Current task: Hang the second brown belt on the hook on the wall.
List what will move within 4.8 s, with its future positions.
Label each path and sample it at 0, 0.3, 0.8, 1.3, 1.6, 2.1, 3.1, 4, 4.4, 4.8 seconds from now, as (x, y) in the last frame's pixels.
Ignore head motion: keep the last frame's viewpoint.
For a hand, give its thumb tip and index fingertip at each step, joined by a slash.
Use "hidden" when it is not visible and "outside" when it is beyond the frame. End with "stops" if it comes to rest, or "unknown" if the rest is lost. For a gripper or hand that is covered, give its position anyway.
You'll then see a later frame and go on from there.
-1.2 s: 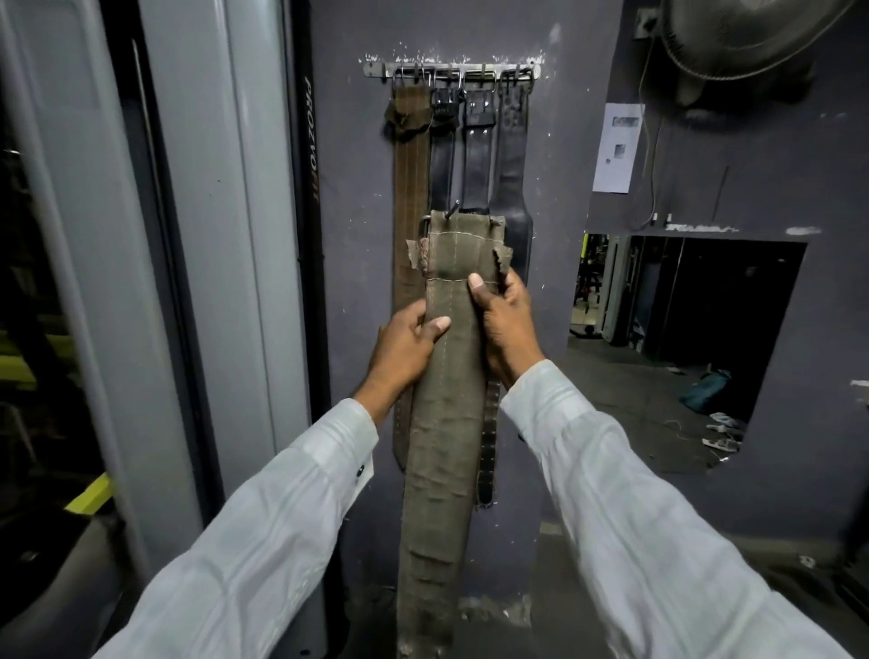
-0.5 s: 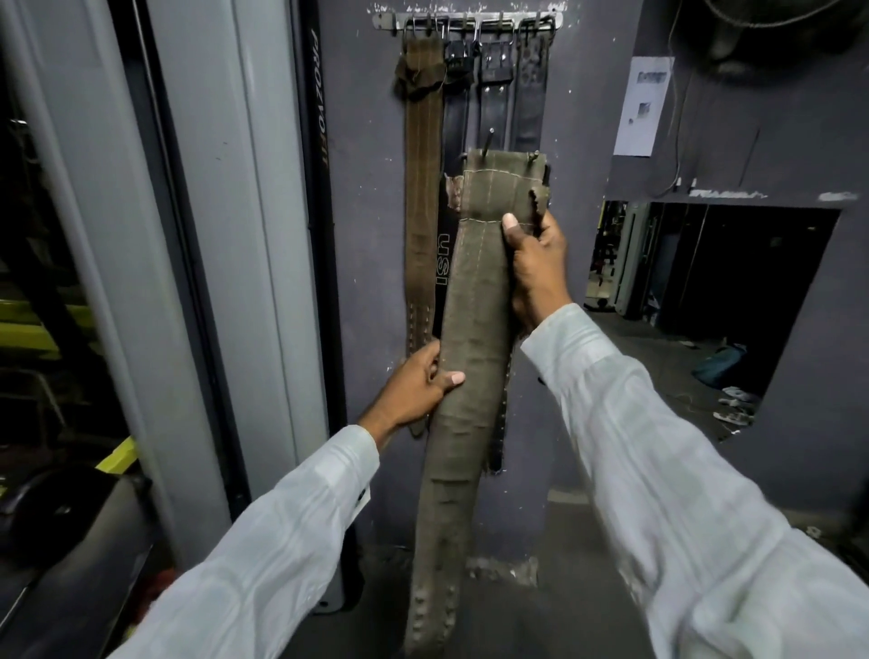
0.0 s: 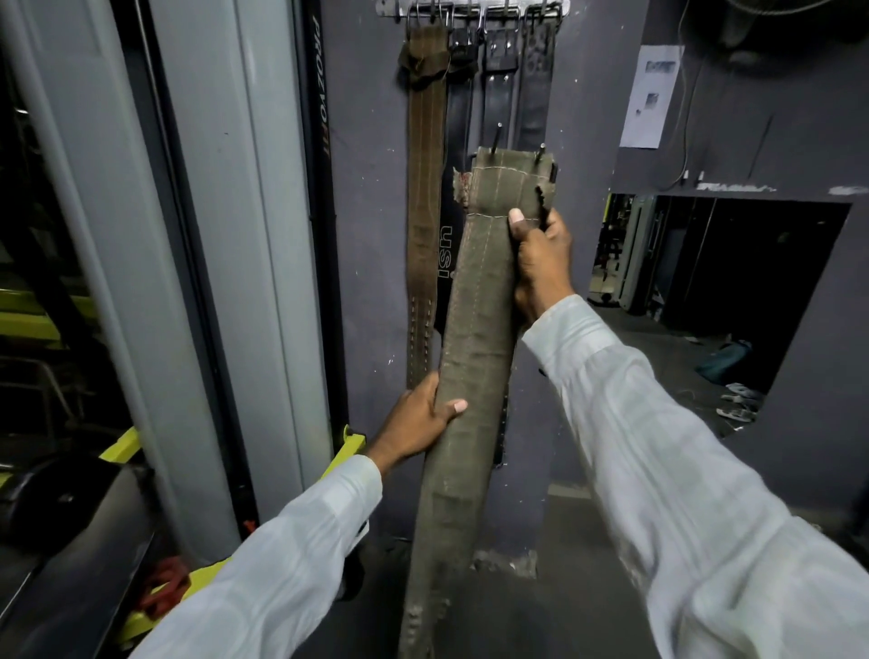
olive-brown weightlifting belt: (470, 391) (477, 396) (489, 417) (479, 437) (481, 436) (490, 440) (397, 292) (404, 189) (392, 184) (374, 177)
left hand: (466, 404)/(460, 380) (464, 417)/(471, 412) (458, 265)/(464, 275) (459, 298)/(456, 277) (469, 303)/(461, 267) (469, 296)/(443, 273) (399, 185)/(383, 173) (381, 13)/(369, 7) (385, 15)/(377, 13) (380, 10)/(378, 2)
right hand: (509, 219)/(515, 205) (506, 224)/(511, 209) (493, 282)/(487, 269) (516, 294)/(506, 292) (522, 306)/(514, 282) (518, 303)/(530, 291) (427, 206)/(421, 184) (413, 31)/(409, 5) (414, 32)/(407, 13) (404, 35)/(403, 11)

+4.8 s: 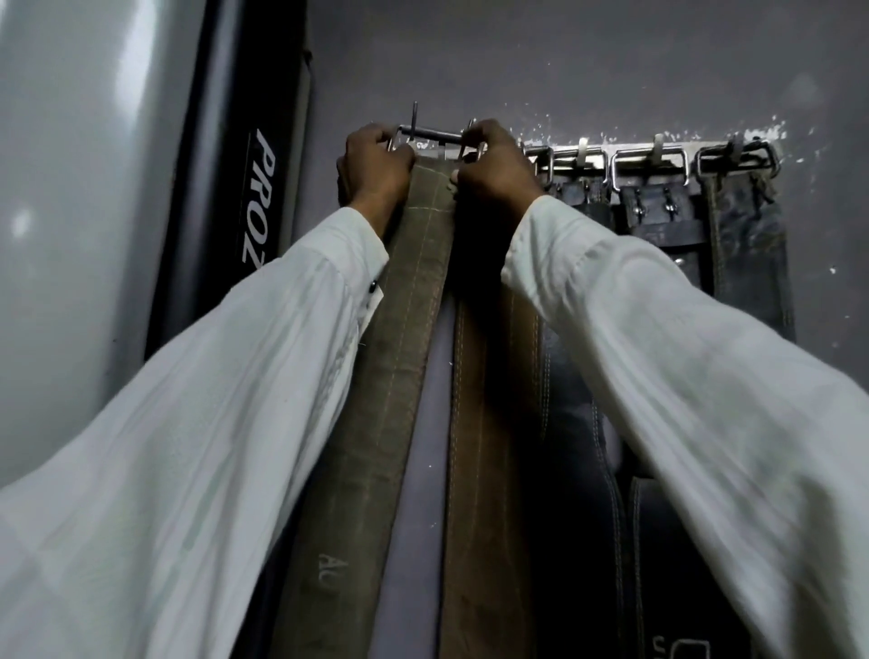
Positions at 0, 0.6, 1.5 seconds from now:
olive-brown weightlifting belt: (367, 448) (426, 466) (410, 502)
left hand: (409, 142)/(408, 134) (426, 175)/(416, 180) (422, 463)/(401, 435)
right hand: (457, 182)/(455, 149) (468, 186)/(500, 166) (449, 498)/(452, 481)

